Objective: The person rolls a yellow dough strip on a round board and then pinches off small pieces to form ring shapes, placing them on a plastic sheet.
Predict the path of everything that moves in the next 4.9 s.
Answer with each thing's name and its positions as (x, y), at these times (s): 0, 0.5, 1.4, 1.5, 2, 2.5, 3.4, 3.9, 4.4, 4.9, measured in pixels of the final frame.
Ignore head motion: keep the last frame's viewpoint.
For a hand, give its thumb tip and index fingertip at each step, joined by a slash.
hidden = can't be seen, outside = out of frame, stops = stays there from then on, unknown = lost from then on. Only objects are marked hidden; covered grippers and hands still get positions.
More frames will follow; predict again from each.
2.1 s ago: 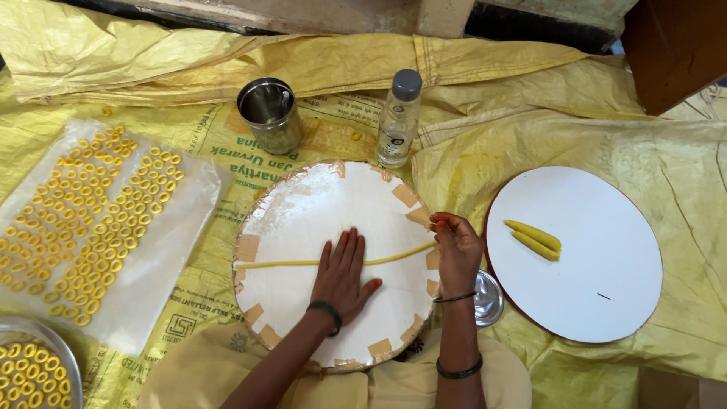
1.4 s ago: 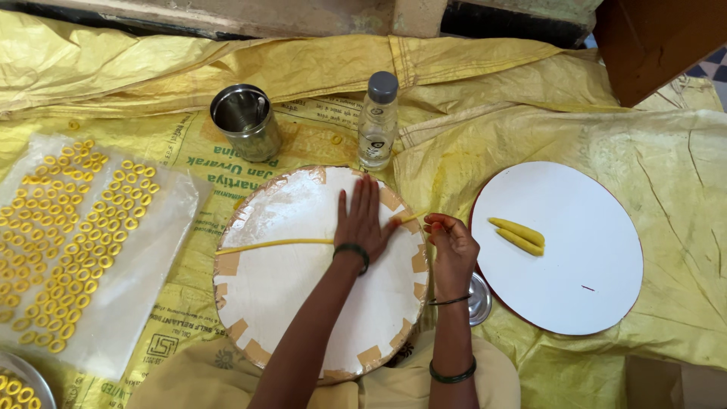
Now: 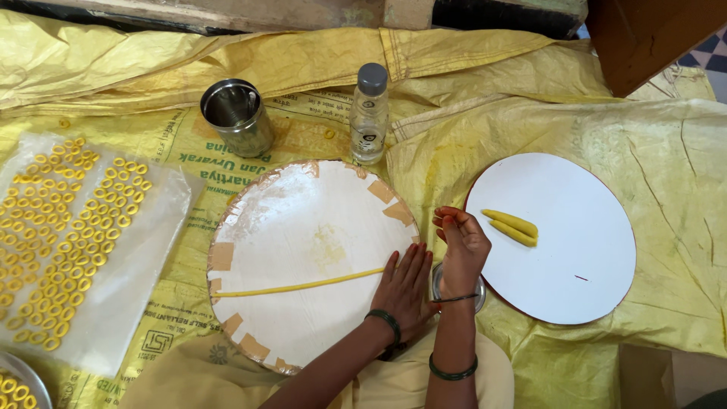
yellow dough strip: (335, 279) (322, 250) (300, 253) (299, 253) (323, 254) (344, 244) (345, 241) (348, 240) (362, 234) (368, 229)
left hand: (441, 301)/(427, 250) (408, 223)/(384, 184) (216, 277)/(215, 273) (215, 281)/(216, 278) (248, 285)/(249, 279) (271, 271)/(279, 271) (280, 255)/(286, 245) (277, 263)/(285, 258) (279, 258)/(277, 255) (279, 255)/(278, 257)
right hand: (447, 218)/(444, 212) (428, 213)/(424, 206) (316, 249)/(313, 244) (304, 259)/(304, 254) (266, 291)/(264, 267) (286, 262)/(287, 262) (290, 267)/(287, 265) (299, 266)/(293, 268) (304, 257)/(300, 260) (315, 245)/(310, 245)

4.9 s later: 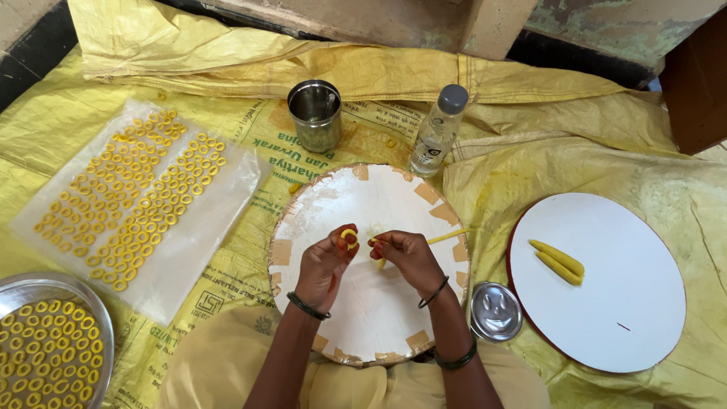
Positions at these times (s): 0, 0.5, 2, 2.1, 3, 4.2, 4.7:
yellow dough strip: (431, 240) (431, 240) (430, 238) (430, 238) (399, 243) (438, 242) (439, 242)
yellow dough ring: (349, 237) (348, 236) (319, 230) hidden hidden (324, 229) (324, 229)
left hand: (348, 248)/(346, 249) (345, 245)/(348, 243) (320, 234)/(323, 225) (335, 236)/(336, 224) (352, 243)/(352, 236) (375, 242)/(381, 231) (372, 247)/(377, 245)

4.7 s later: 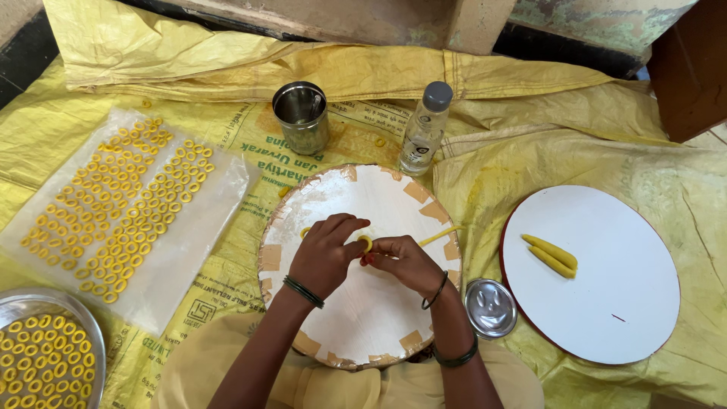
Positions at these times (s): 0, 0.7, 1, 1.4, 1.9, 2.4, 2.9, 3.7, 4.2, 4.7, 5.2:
yellow dough strip: (425, 242) (433, 237) (433, 237) (433, 238) (434, 238) (434, 238) (434, 238) (432, 236) (434, 234) (398, 245) (385, 234)
yellow dough ring: hidden (356, 235) (352, 236) (351, 234) (352, 242) (351, 239) (350, 231) (328, 214) (317, 206) stops
left hand: (356, 250)/(362, 248) (356, 242)/(354, 237) (350, 237)/(358, 233) (345, 239)/(350, 236) (351, 250)/(357, 244) (340, 236)/(355, 234) (343, 247)/(350, 234) (319, 226)/(315, 227) (313, 216)/(314, 210) (370, 249)/(367, 228) (357, 242)/(353, 222)
right hand: (369, 259)/(363, 260) (378, 245)/(371, 244) (378, 243)/(370, 242) (376, 245)/(369, 243) (377, 244)/(369, 243) (377, 245)/(370, 245) (378, 244)/(371, 242) (378, 242)/(371, 240) (379, 238)/(371, 234) (370, 248)/(367, 227) (383, 241)/(382, 231)

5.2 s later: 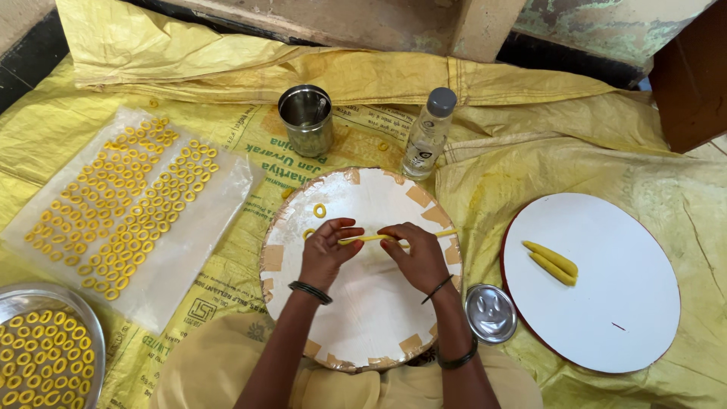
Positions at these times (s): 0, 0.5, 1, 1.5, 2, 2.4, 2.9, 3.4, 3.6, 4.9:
yellow dough strip: (386, 237) (391, 235) (384, 238) (396, 254) (399, 254) (400, 255) (393, 233) (383, 238) (383, 238) (405, 247)
left hand: (358, 244)/(354, 225) (358, 250)/(362, 260) (350, 233)/(364, 235) (366, 239)/(370, 237) (356, 248)/(368, 243) (363, 249)/(364, 245) (353, 246)/(356, 230) (344, 241)/(349, 234) (342, 243)/(350, 238) (330, 225)/(347, 232)
right hand: (384, 243)/(383, 234) (382, 241)/(381, 230) (379, 241)/(380, 235) (371, 252)/(370, 250) (374, 255)/(369, 253) (374, 255)/(372, 258) (393, 236)/(389, 235) (384, 241)/(381, 240) stops

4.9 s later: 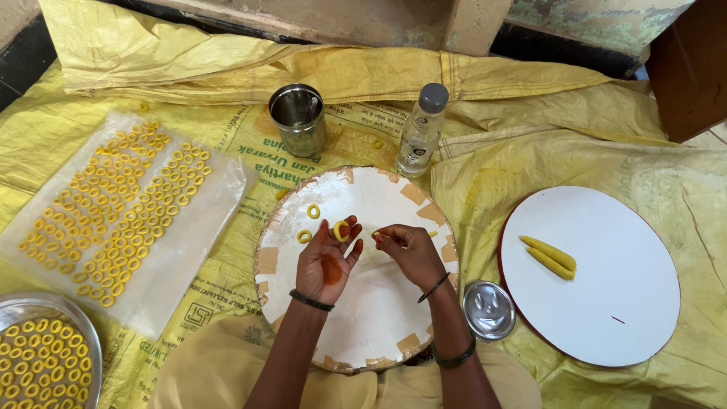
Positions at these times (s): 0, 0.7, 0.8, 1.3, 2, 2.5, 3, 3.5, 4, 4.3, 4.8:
yellow dough strip: (400, 245) (384, 236) (383, 235) (391, 236) (379, 236) (384, 233) (369, 235) (374, 244) (379, 253) (401, 244) (400, 249)
yellow dough ring: (340, 231) (318, 187) (324, 194) stops
left hand: (322, 225)/(339, 231) (320, 197)/(319, 192) (320, 199)/(322, 197) (358, 236)/(360, 212) (359, 236)/(361, 227) (359, 236)/(367, 238) (359, 227)/(365, 218) (366, 247)/(369, 234) (363, 249)/(361, 243) (346, 232)/(350, 231) (354, 249)/(351, 241)
right hand: (378, 239)/(376, 239) (380, 238)/(378, 237) (380, 237)/(378, 237) (379, 238)/(378, 220) (381, 243)/(381, 235) (385, 239)/(385, 228) (368, 249)/(371, 249) (373, 254)/(373, 258) (376, 249)/(374, 255) (400, 226)/(392, 231) (394, 228)/(387, 234)

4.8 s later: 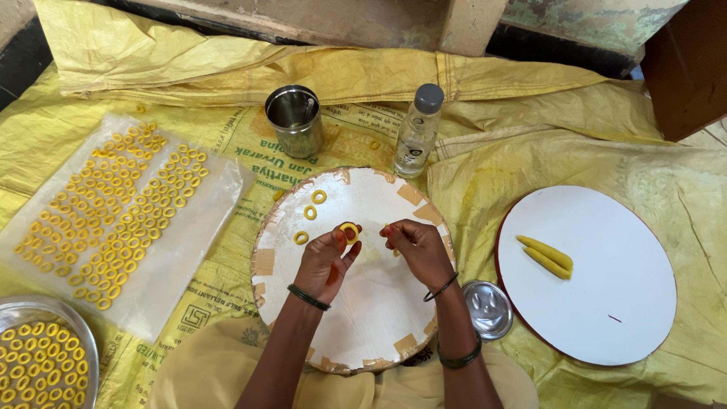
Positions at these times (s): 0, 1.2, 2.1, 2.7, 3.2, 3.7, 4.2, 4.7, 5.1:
yellow dough strip: (395, 251) (394, 254) (398, 249) (378, 235) (365, 227) (383, 232) (380, 228) (368, 238) (372, 239)
yellow dough ring: (349, 233) (346, 233) (338, 182) stops
left hand: (349, 252)/(345, 244) (341, 240)/(343, 241) (337, 192)/(337, 185) (383, 259)/(382, 242) (365, 234)/(362, 220) (360, 246)/(362, 245) (348, 234)/(354, 239) (358, 232)/(364, 224) (367, 246)/(371, 232)
right hand: (389, 230)/(382, 236) (388, 232)/(382, 237) (392, 231)/(387, 236) (383, 242)/(381, 225) (380, 244)/(381, 242) (391, 238)/(390, 233) (391, 236)/(388, 226) (377, 253)/(372, 248) (381, 252)/(375, 250)

